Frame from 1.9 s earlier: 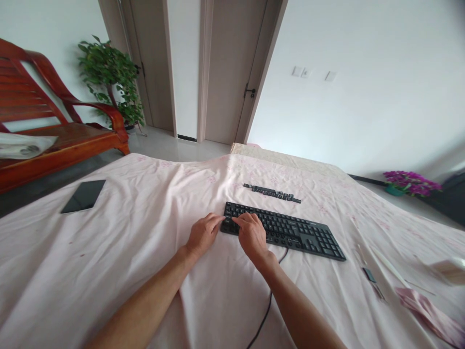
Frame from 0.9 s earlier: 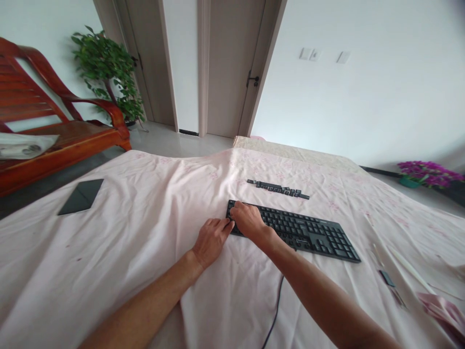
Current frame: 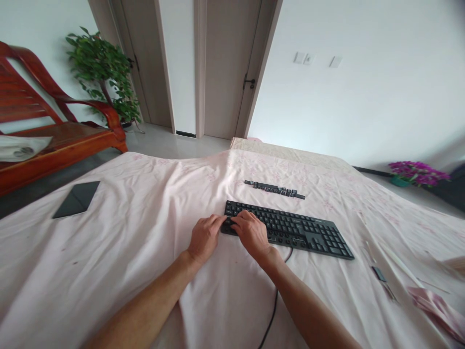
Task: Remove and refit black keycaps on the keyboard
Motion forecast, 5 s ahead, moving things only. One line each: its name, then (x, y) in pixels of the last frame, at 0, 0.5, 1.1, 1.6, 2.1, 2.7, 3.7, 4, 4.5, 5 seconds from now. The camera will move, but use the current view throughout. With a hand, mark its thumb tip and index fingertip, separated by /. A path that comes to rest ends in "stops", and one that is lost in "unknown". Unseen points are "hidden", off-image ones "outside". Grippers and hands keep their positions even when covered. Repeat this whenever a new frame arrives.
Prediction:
left hand: (218, 226)/(228, 217) (213, 226)/(226, 217) (218, 226)/(228, 223) (224, 230)/(232, 227) (219, 227)/(230, 222) stops
right hand: (235, 225)/(232, 222) (235, 220)/(232, 218) (247, 218)/(245, 215) (249, 218)/(247, 215) (244, 220)/(242, 217) (240, 223)/(236, 220) (235, 223)/(232, 225) (235, 223)/(231, 225) (237, 226)/(231, 227) (249, 228)/(236, 218)

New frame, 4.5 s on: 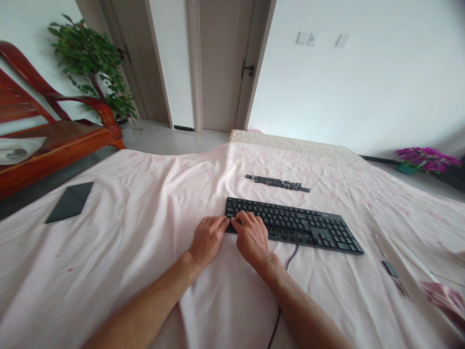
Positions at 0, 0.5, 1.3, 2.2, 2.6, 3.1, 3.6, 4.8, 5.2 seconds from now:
wide black keycap: (230, 222) (232, 220) (241, 221) hidden hidden hidden hidden (232, 210) (232, 208)
small black keycap: hidden hidden hidden hidden hidden (251, 187) (251, 187) (264, 196) (264, 196)
left hand: (225, 227)/(231, 222) (220, 227)/(229, 220) (230, 229)/(239, 222) (219, 222)/(233, 217) (216, 218)/(229, 214) (225, 224)/(235, 220) (232, 223)/(234, 220) (232, 208)/(232, 208) (231, 206)/(231, 207)
right hand: (239, 225)/(232, 225) (251, 226)/(237, 217) (261, 221)/(246, 208) (263, 180)/(260, 180) (258, 178)/(256, 181) (252, 187)/(251, 186) (252, 187)/(251, 186) (265, 197)/(264, 195) (259, 200)/(254, 198)

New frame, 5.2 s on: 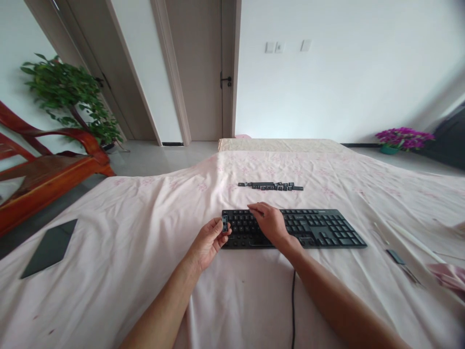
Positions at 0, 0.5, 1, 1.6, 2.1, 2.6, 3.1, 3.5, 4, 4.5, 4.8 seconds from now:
wide black keycap: (225, 224) (228, 229) (227, 226) (212, 220) (220, 225) (228, 233) stops
left hand: (223, 222)/(224, 223) (226, 226)/(223, 224) (225, 228)/(222, 223) (211, 220)/(209, 215) (221, 228)/(220, 223) (227, 233)/(225, 228) (224, 238)/(225, 232) (224, 236)/(226, 234) (224, 237)/(228, 235) (222, 240)/(227, 235) (219, 243)/(226, 234)
right hand: (253, 209)/(248, 208) (234, 230)/(229, 228) (235, 224)/(230, 221) (232, 238)/(230, 241) (236, 232)/(230, 227) (235, 236)/(232, 233) (232, 236)/(232, 233) (233, 236)/(231, 234) (231, 237)/(232, 236) (234, 237)/(235, 242) (237, 241)/(233, 242)

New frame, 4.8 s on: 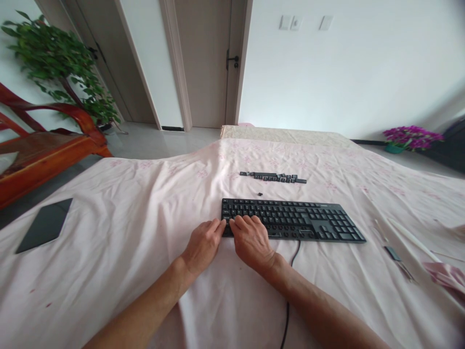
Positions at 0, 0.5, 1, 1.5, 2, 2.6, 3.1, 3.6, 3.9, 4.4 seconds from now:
left hand: (219, 231)/(226, 222) (219, 234)/(226, 224) (218, 238)/(228, 227) (211, 236)/(222, 225) (213, 237)/(223, 225) (207, 235)/(221, 225) (206, 237)/(221, 226) (205, 236)/(220, 226) (210, 233)/(221, 225) (214, 232)/(224, 223)

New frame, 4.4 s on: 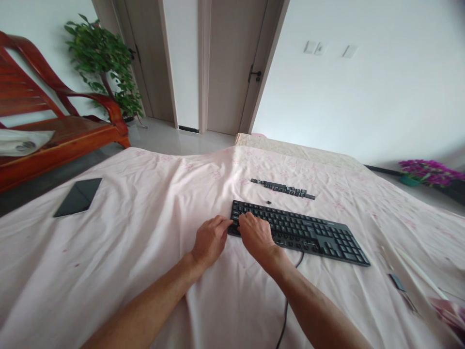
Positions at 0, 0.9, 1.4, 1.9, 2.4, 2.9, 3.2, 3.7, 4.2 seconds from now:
right hand: (243, 224)/(242, 225) (242, 222)/(242, 222) (252, 226)/(246, 226) (251, 232)/(242, 227) (252, 233)/(242, 225) (252, 233)/(241, 227) (254, 233)/(241, 222) (265, 226)/(253, 215) (280, 221)/(268, 210)

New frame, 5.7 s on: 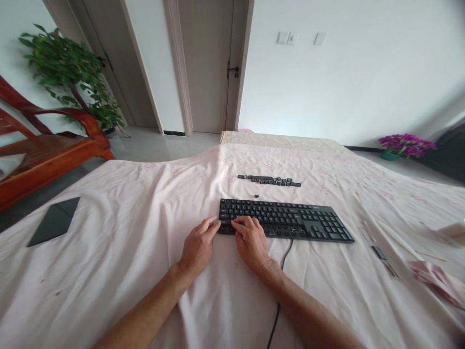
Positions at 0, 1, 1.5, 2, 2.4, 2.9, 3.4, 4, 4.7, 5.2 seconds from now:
wire keycap puller with dark handle: (383, 258) (383, 258) (381, 255) (377, 237) (257, 219) (240, 216) (234, 214) (228, 218) (225, 213) (228, 216)
left hand: (208, 234)/(223, 222) (213, 238)/(227, 226) (210, 234)/(224, 224) (209, 232)/(223, 222) (205, 232)/(219, 223) (207, 230)/(220, 221) (209, 232)/(223, 222) (218, 231)/(223, 227) (220, 227)/(221, 220) (224, 223)/(223, 220)
right hand: (240, 232)/(229, 223) (333, 241)/(319, 229) (385, 263)/(374, 257) (360, 241)/(363, 241) (261, 217)/(257, 216) (235, 214)/(233, 214) (231, 213)/(229, 213) (224, 219)/(226, 216) (221, 214)/(221, 216) (225, 218)/(224, 217)

